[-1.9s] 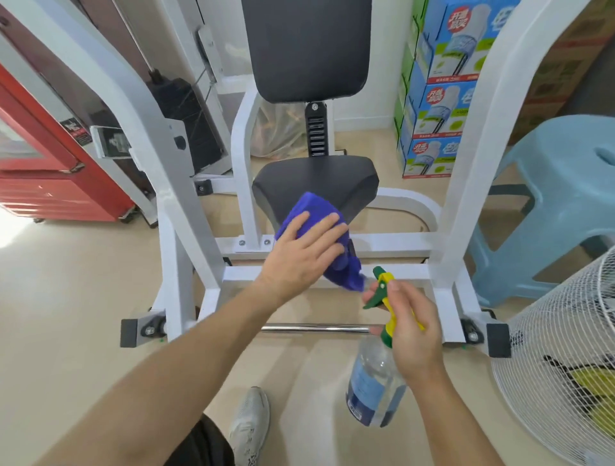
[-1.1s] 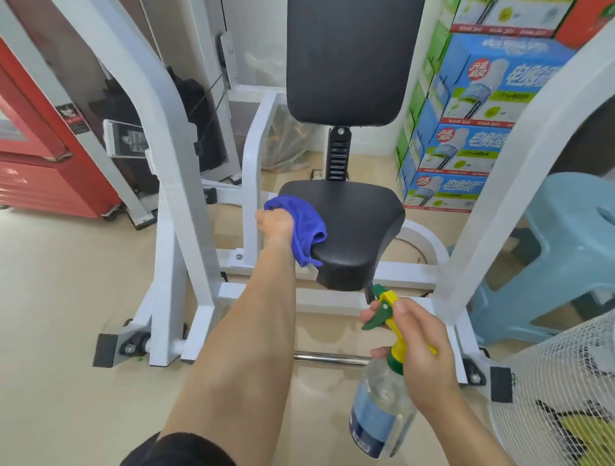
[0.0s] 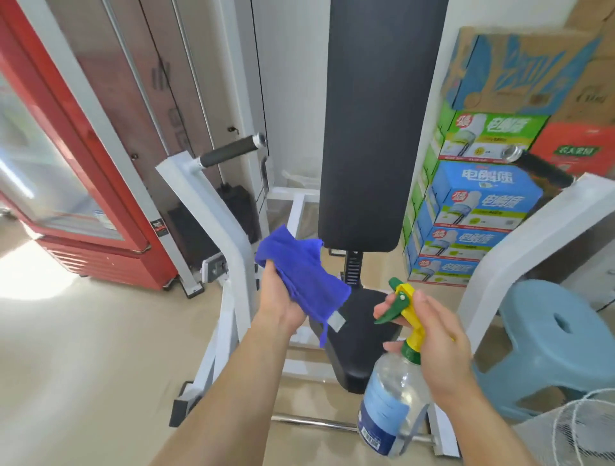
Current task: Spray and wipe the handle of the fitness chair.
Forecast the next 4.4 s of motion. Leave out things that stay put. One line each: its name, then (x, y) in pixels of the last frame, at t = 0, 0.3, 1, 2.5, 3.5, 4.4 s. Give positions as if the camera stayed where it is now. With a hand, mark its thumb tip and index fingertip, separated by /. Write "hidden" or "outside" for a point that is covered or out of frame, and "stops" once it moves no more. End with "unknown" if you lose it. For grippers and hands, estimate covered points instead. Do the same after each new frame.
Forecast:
blue cleaning cloth: (303, 274) (213, 192) (165, 151) (257, 144) (247, 153) (229, 148)
clear spray bottle with yellow-green trigger: (394, 389) (313, 288) (206, 200) (225, 186) (216, 179) (210, 170)
left hand: (283, 246)/(304, 254) (189, 167)/(219, 162) (150, 129)/(164, 134) (253, 153)/(259, 137) (238, 157)/(244, 137) (240, 129)/(225, 149)
right hand: (414, 296)/(386, 304) (313, 182)/(295, 204) (225, 140)/(217, 162) (257, 146)/(243, 161) (254, 139)/(241, 151) (242, 131)/(230, 140)

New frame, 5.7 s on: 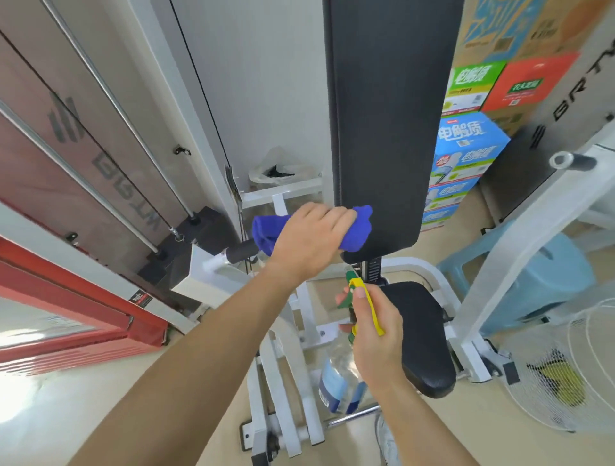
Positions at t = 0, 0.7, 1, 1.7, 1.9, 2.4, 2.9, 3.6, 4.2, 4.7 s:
blue cleaning cloth: (348, 229) (312, 225) (251, 251) (591, 168) (569, 149) (552, 134) (544, 157) (543, 160) (561, 173) (536, 165)
clear spray bottle with yellow-green trigger: (344, 367) (424, 341) (427, 341) outside outside outside outside outside outside outside
left hand: (335, 233)/(342, 218) (297, 239)/(305, 220) (242, 264)/(248, 238) (614, 127)/(591, 149) (602, 109)/(569, 129) (583, 109)/(568, 125) (593, 171)/(580, 164) (573, 165)/(572, 156) (610, 156)/(554, 187) (576, 170)/(572, 164)
right hand: (361, 289)/(340, 298) (431, 266)/(408, 276) (438, 264)/(407, 275) outside outside outside outside outside outside outside

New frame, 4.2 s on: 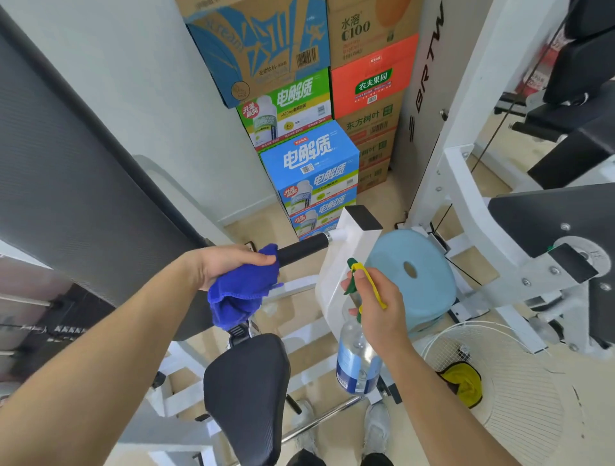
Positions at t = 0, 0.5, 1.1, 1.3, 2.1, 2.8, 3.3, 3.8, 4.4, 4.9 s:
blue cleaning cloth: (242, 288) (247, 263) (246, 285) (263, 281) (298, 232) (305, 248) (253, 275) (253, 279) (268, 277) (222, 326)
clear spray bottle with yellow-green trigger: (357, 348) (386, 337) (365, 346) (348, 334) (360, 334) (371, 335) (352, 336) (377, 335) (368, 338) (382, 350)
left hand: (279, 266)/(270, 284) (305, 252)/(302, 243) (293, 273)/(270, 274) (269, 248)/(258, 269) (346, 210)/(339, 218) (334, 236)/(323, 240) (285, 244)/(280, 249) (288, 223)/(282, 248) (290, 240)/(285, 257) (254, 268)/(243, 294)
right hand: (361, 270)/(347, 283) (393, 257)/(376, 273) (360, 272)/(348, 288) (343, 259)/(331, 275) (361, 262)/(347, 275) (374, 259)/(359, 274) (355, 256)/(340, 270) (381, 256)/(362, 271) (365, 264)/(349, 277) (372, 255)/(355, 273)

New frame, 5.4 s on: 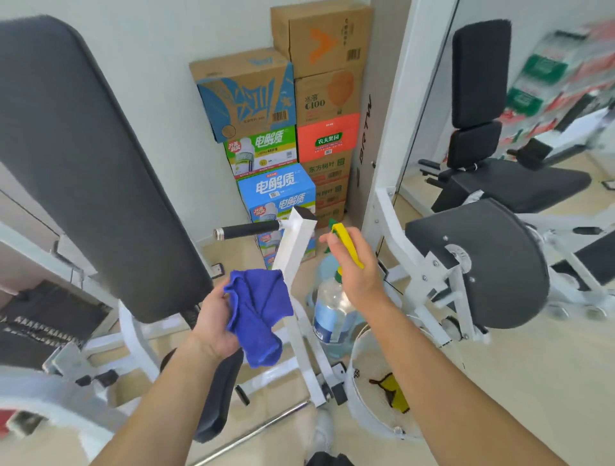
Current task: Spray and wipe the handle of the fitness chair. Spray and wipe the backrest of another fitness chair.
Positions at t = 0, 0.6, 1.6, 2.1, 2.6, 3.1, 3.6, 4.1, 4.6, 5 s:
blue cleaning cloth: (258, 309) (397, 371) outside outside outside outside outside (551, 45) (515, 56) (500, 37)
clear spray bottle with yellow-green trigger: (335, 303) (522, 444) outside outside outside outside outside (577, 47) (540, 58) (544, 58)
left hand: (240, 275)/(263, 278) (369, 323)/(406, 332) outside outside outside outside outside (545, 32)/(547, 32) (507, 45)/(508, 46) (501, 32)/(492, 33)
right hand: (330, 237)/(325, 246) (515, 359)/(506, 347) outside outside outside outside outside (559, 29)/(561, 31) (521, 39)/(522, 45) (528, 42)/(523, 46)

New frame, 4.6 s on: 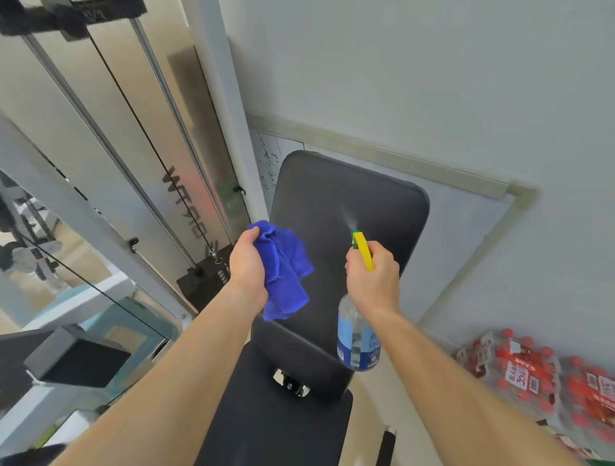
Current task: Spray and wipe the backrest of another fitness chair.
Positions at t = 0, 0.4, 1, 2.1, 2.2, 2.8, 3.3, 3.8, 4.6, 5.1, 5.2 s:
blue cleaning cloth: (282, 267) (317, 212) (323, 226) (352, 200) (362, 204) (390, 186) (346, 165) (425, 202) (323, 177) (263, 180) (257, 179)
clear spray bottle with yellow-green trigger: (357, 327) (364, 337) (385, 313) (449, 321) (461, 319) (460, 299) (446, 304) (452, 311) (361, 241) (349, 245) (351, 245)
left hand: (266, 232)/(276, 237) (308, 202)/(307, 192) (333, 239)/(321, 209) (417, 179)/(418, 177) (429, 210)/(435, 202) (383, 169)/(381, 179) (346, 159)/(348, 159) (423, 194)/(414, 191) (335, 144)/(335, 145) (247, 176)/(252, 171) (242, 173)/(251, 167)
right hand: (353, 249)/(350, 263) (369, 270)/(363, 269) (393, 258)/(380, 256) (454, 258)/(437, 257) (474, 255)/(449, 255) (453, 227)/(441, 232) (436, 221)/(427, 230) (460, 238)/(446, 233) (368, 181)/(355, 176) (337, 178)/(331, 185) (335, 176)/(330, 184)

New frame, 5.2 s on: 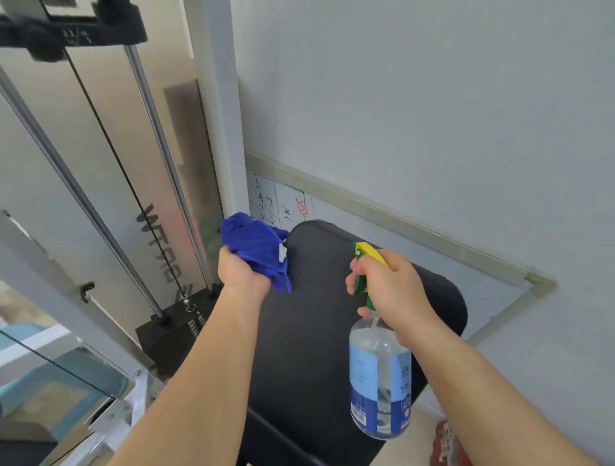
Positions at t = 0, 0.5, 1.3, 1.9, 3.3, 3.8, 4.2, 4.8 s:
blue cleaning cloth: (257, 248) (352, 242) (291, 251) (277, 324) (294, 448) (362, 395) (323, 375) (291, 289)
clear spray bottle with yellow-green trigger: (380, 367) (390, 391) (421, 459) outside outside outside outside outside
left hand: (239, 239)/(250, 233) (342, 221)/(338, 228) (282, 243)/(279, 248) (260, 326)/(267, 325) (270, 461)/(287, 459) (399, 420)/(396, 427) (335, 384)/(330, 367) (299, 303)/(282, 283)
right hand: (361, 269)/(353, 277) (381, 286)/(371, 283) (416, 355)/(402, 346) (428, 409)/(416, 405) outside outside outside (408, 446)/(392, 436)

